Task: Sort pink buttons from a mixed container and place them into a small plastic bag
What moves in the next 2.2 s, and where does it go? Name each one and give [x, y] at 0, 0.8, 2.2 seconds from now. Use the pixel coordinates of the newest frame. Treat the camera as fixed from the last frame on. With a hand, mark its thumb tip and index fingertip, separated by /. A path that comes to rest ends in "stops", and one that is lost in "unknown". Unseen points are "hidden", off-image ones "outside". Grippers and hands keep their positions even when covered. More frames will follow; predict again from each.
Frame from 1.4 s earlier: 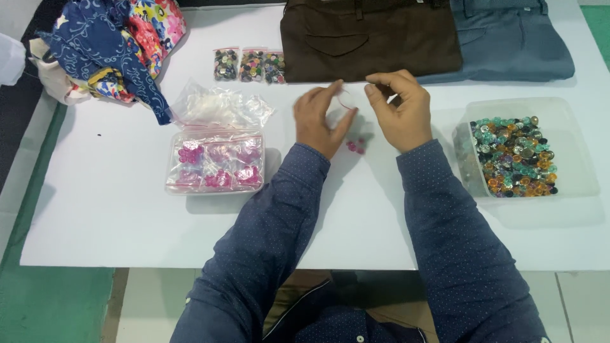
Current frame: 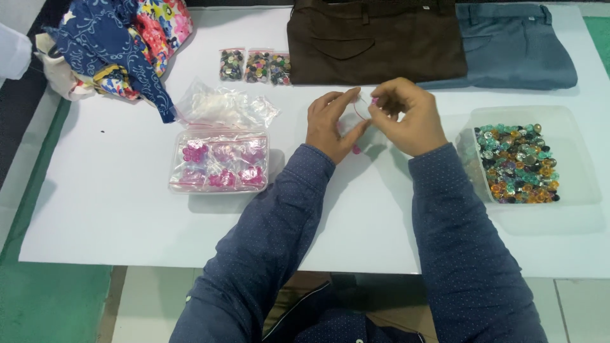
small clear plastic zip bag: [353, 114] [340, 106] [351, 124]
left hand: [368, 122]/[358, 89] [355, 108]/[341, 82] [361, 129]/[362, 106]
right hand: [368, 107]/[372, 96] [362, 143]/[355, 137] [363, 117]/[357, 113]

